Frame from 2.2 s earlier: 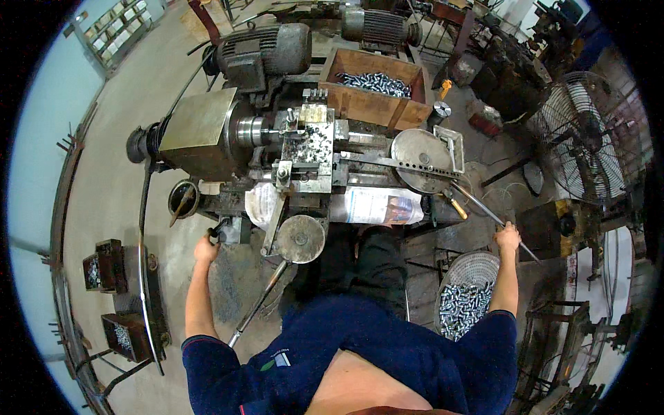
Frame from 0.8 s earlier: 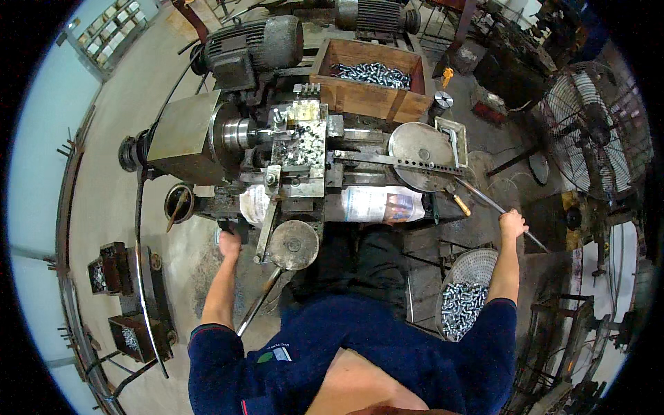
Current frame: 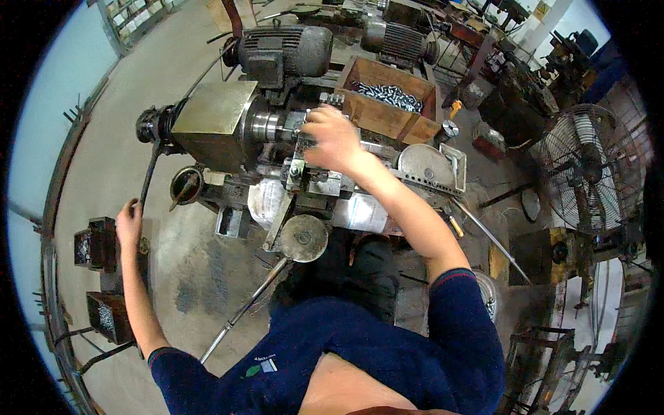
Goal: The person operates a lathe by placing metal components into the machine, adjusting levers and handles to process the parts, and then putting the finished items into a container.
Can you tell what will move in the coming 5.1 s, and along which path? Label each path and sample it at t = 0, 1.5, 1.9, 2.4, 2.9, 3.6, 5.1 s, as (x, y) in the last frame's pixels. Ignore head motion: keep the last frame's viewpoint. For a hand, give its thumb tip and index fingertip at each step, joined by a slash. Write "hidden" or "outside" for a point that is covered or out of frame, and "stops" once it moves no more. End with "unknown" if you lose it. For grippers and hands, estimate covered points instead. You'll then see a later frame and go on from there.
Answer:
long bent steel chuck lever: (139, 228) hidden hidden (153, 217) (137, 230) stops
small cylindrical metal part: hidden hidden (461, 305) (455, 267) (322, 215) (282, 137) (285, 129)
right hand: (316, 153)/(313, 134) (480, 290)/(482, 291) (463, 303)/(467, 305) (449, 276)/(452, 266) (334, 252)/(320, 224) (295, 166)/(291, 154) (400, 187)/(396, 169)

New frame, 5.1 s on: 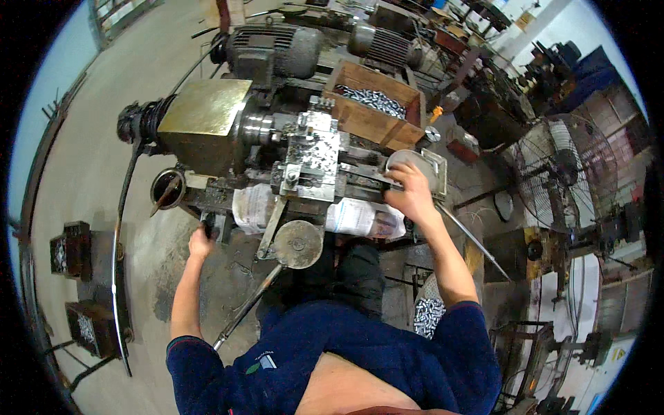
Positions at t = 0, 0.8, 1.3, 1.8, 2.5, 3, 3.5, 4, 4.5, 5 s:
straight steel feed lever: (474, 241) (436, 263) (420, 261) (468, 241) (476, 236) stops
long bent steel chuck lever: (116, 239) (116, 239) (116, 239) (116, 239) (116, 239) (138, 237) (137, 228) (127, 218) (126, 231) (140, 226)
lathe tool carriage: (314, 154) (300, 153) (299, 152) (296, 157) (313, 154) stops
small cylindrical metal part: (277, 132) (277, 132) (277, 132) (277, 132) (277, 132) (267, 131) (374, 94) hidden hidden hidden
small cylindrical metal part: hidden hidden hidden hidden hidden hidden hidden hidden (441, 302) (445, 274)
left hand: (206, 234)/(197, 223) (181, 275)/(176, 270) (192, 241)/(187, 236) (207, 228)/(197, 228) (177, 228)/(173, 224) (148, 264)/(139, 273) (150, 242)/(146, 246) (140, 231)/(142, 237) (136, 232)/(136, 242) (151, 240)/(141, 231)
right hand: (391, 193)/(388, 175) (436, 291)/(444, 290) (415, 298)/(421, 296) (471, 247)/(477, 244) (400, 190)/(404, 169) (274, 153)/(274, 145) (365, 129)/(363, 115) (441, 266)/(444, 257) (444, 299)/(448, 300) (440, 276)/(441, 273)

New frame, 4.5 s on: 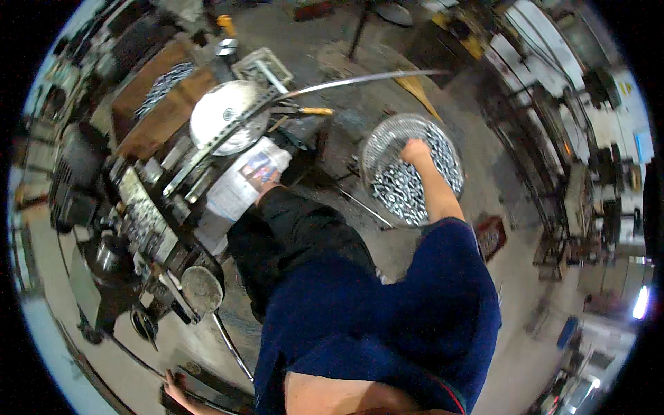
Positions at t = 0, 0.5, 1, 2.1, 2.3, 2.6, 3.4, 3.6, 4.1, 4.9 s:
small cylindrical metal part: (405, 158) (372, 140) (159, 282) (211, 262) (215, 262) (216, 262) (128, 250) (119, 234) stops
left hand: (165, 369)/(173, 373) (169, 367)/(162, 370) (149, 284)/(172, 280) outside outside/(374, 414) outside (177, 384)/(175, 385) (190, 376)/(194, 378) (193, 375)/(194, 382) (178, 343)/(174, 343)
right hand: (404, 153)/(410, 148) (370, 146)/(369, 140) (191, 287)/(165, 292) (245, 259)/(223, 261) (248, 260)/(227, 260) (247, 260)/(228, 259) (145, 248)/(134, 248) (137, 236)/(130, 229) (136, 234)/(131, 228) (158, 216)/(138, 212)

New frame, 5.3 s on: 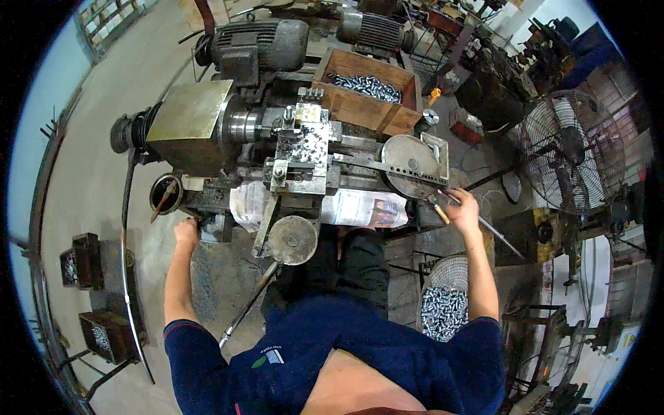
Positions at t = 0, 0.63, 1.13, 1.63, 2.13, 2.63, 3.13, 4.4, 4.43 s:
straight steel feed lever: (482, 221) (439, 249) (424, 248) (477, 224) stops
long bent steel chuck lever: (123, 244) (123, 244) (123, 244) (123, 244) (123, 244) (123, 244) (139, 246) (131, 234) (131, 234)
small cylindrical metal part: (264, 128) (264, 128) (264, 128) (264, 128) (264, 128) (264, 128) (249, 128) hidden hidden
left hand: (195, 229)/(193, 226) (193, 279)/(191, 276) (196, 248)/(193, 244) (212, 228)/(202, 232) (212, 239)/(203, 234) (114, 231)/(110, 227) (152, 269)/(141, 274) (138, 246)/(137, 251) (138, 245)/(137, 250)
right hand: (448, 208)/(450, 190) (438, 278)/(446, 276) (422, 281)/(429, 279) (477, 226)/(482, 224) (458, 227)/(476, 213) (285, 151)/(284, 137) (260, 151)/(259, 139) (441, 295)/(444, 293) (439, 294)/(442, 292)

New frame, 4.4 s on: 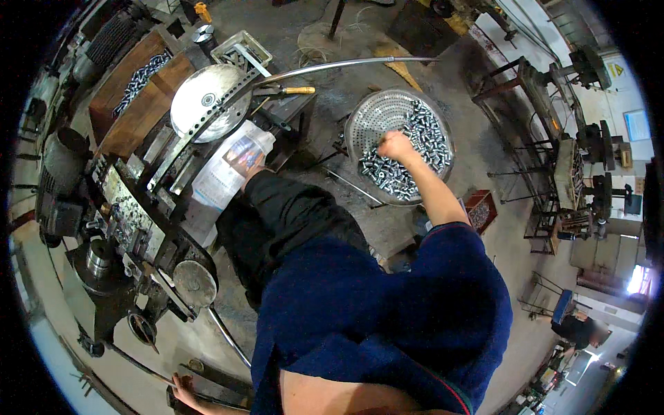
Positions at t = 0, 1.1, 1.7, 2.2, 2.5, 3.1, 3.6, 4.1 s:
long bent steel chuck lever: (161, 378) hidden (168, 386) (168, 386) (176, 380) (176, 382) (173, 380) (167, 380)
small cylindrical metal part: (381, 151) (157, 284) (172, 281) (112, 244) (110, 235) (109, 229) (109, 231) (108, 235)
left hand: (173, 374)/(178, 375) (148, 289)/(154, 265) (165, 282)/(182, 284) (180, 393)/(171, 390) (204, 377)/(212, 381) stops
right hand: (382, 149)/(385, 144) (190, 298)/(185, 289) (200, 294)/(183, 289) (129, 244)/(119, 243) (121, 233)/(114, 230) (119, 228)/(114, 226) (122, 230)/(116, 227) (121, 238)/(115, 228)

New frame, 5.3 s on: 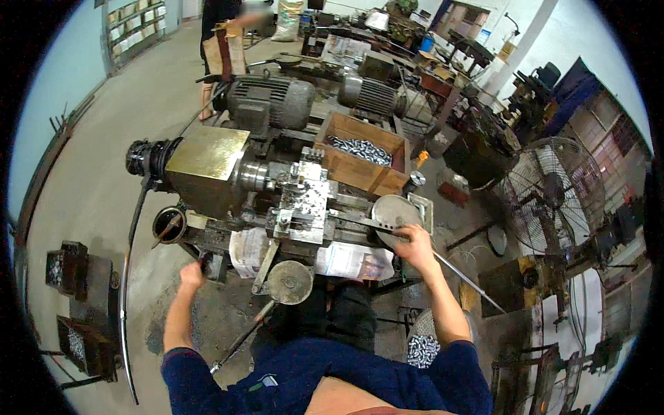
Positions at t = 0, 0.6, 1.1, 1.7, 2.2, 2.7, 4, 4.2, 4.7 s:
straight steel feed lever: (469, 281) (457, 283) (411, 300) (456, 284) (469, 267) stops
long bent steel chuck lever: (126, 265) (126, 265) (126, 265) (126, 265) (126, 265) (126, 265) (135, 252) (132, 250) (129, 251)
left hand: (202, 274)/(198, 268) (175, 301)/(173, 297) (185, 289)/(184, 286) (207, 267)/(197, 268) (203, 274)/(194, 270) (108, 274)/(106, 282) (139, 265)/(139, 273) (137, 264)/(136, 272) (134, 267)/(132, 271)
right hand: (397, 245)/(396, 232) (452, 290)/(458, 287) (405, 332)/(414, 329) (455, 287)/(462, 286) (430, 253)/(438, 238) (274, 197)/(275, 186) (460, 304)/(463, 302) (440, 338)/(443, 339) (422, 339)/(425, 338)

